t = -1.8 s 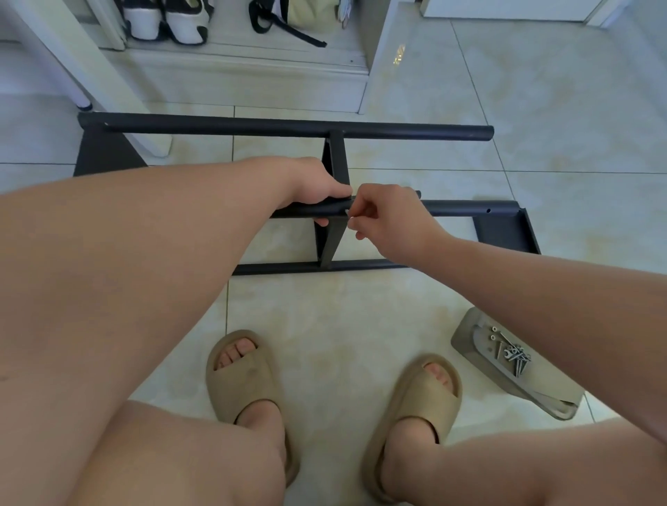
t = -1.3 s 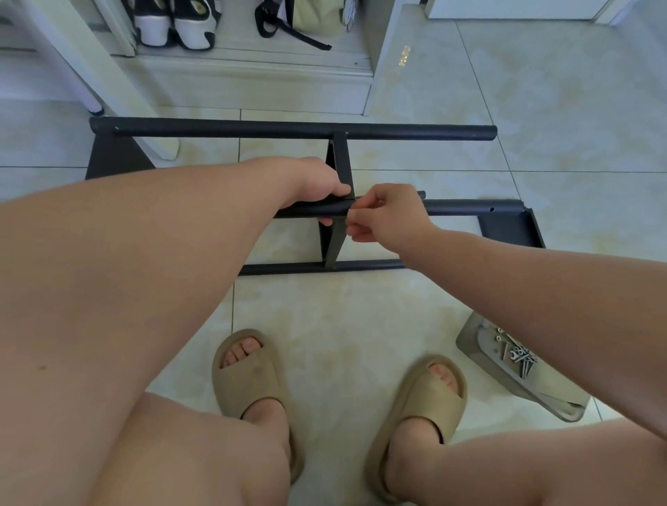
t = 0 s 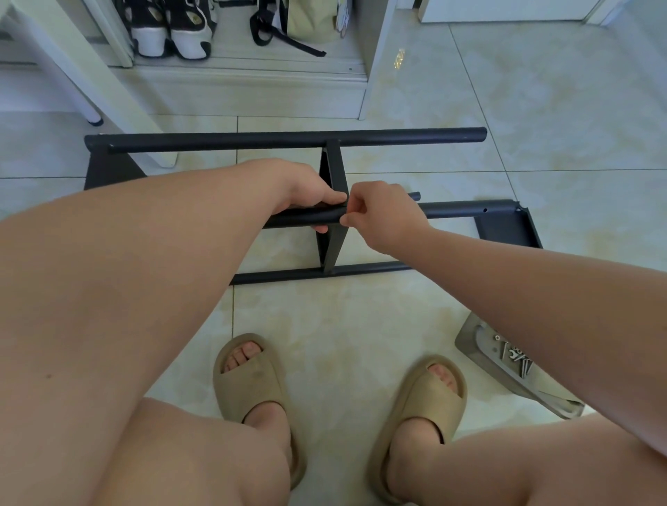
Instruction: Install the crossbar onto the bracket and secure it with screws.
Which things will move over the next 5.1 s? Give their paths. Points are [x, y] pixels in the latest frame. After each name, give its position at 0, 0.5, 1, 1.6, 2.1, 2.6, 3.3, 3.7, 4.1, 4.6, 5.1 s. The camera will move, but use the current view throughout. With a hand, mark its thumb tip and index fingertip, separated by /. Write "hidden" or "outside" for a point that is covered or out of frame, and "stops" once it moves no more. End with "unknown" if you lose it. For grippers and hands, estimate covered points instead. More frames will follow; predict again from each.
black metal rack frame: [332, 193] [333, 194] [330, 202] [330, 202] [330, 202] [330, 202] [330, 202] [330, 202] [334, 196] [339, 203] [348, 209]
left hand: [349, 196]/[334, 218] [343, 196]/[334, 214] [399, 193]/[397, 193] [490, 312]/[481, 306] [486, 328]/[482, 326] [488, 323]/[469, 318] [393, 220]/[393, 255] [311, 176]/[340, 199] [275, 203]/[297, 188] [314, 199]/[322, 202] [341, 222]/[350, 226]
right hand: [345, 215]/[354, 218] [346, 212]/[360, 213] [438, 249]/[433, 220] [545, 325]/[527, 322] [500, 345]/[493, 336] [503, 342]/[506, 338] [450, 214]/[446, 211] [339, 175]/[335, 169] [338, 233]/[351, 207] [340, 226]/[363, 232] [353, 238]/[378, 241]

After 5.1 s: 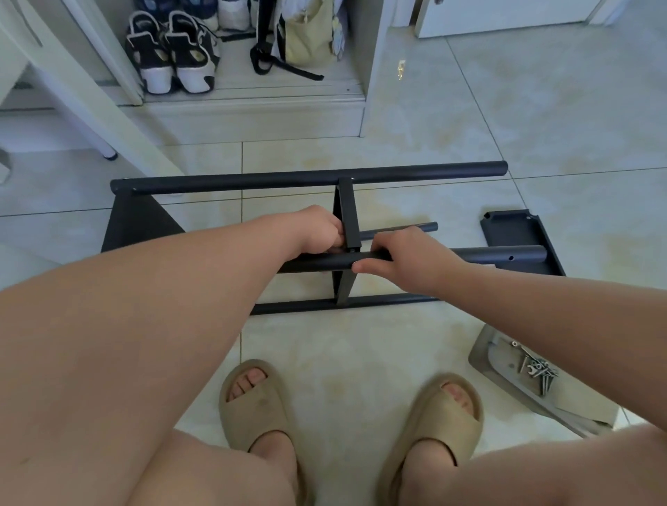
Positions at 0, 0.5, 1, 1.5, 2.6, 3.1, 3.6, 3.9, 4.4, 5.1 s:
black metal rack frame: [348, 230] [348, 234] [356, 253] stops
left hand: [339, 245]/[349, 248] [338, 250]/[352, 257] [344, 277]/[356, 285] [341, 278]/[350, 284] [343, 274]/[354, 270] [350, 272]/[349, 282] [348, 277]/[355, 284] stops
right hand: [350, 262]/[377, 262] [349, 262]/[375, 262] [355, 293]/[364, 210] [353, 287]/[355, 209] stops

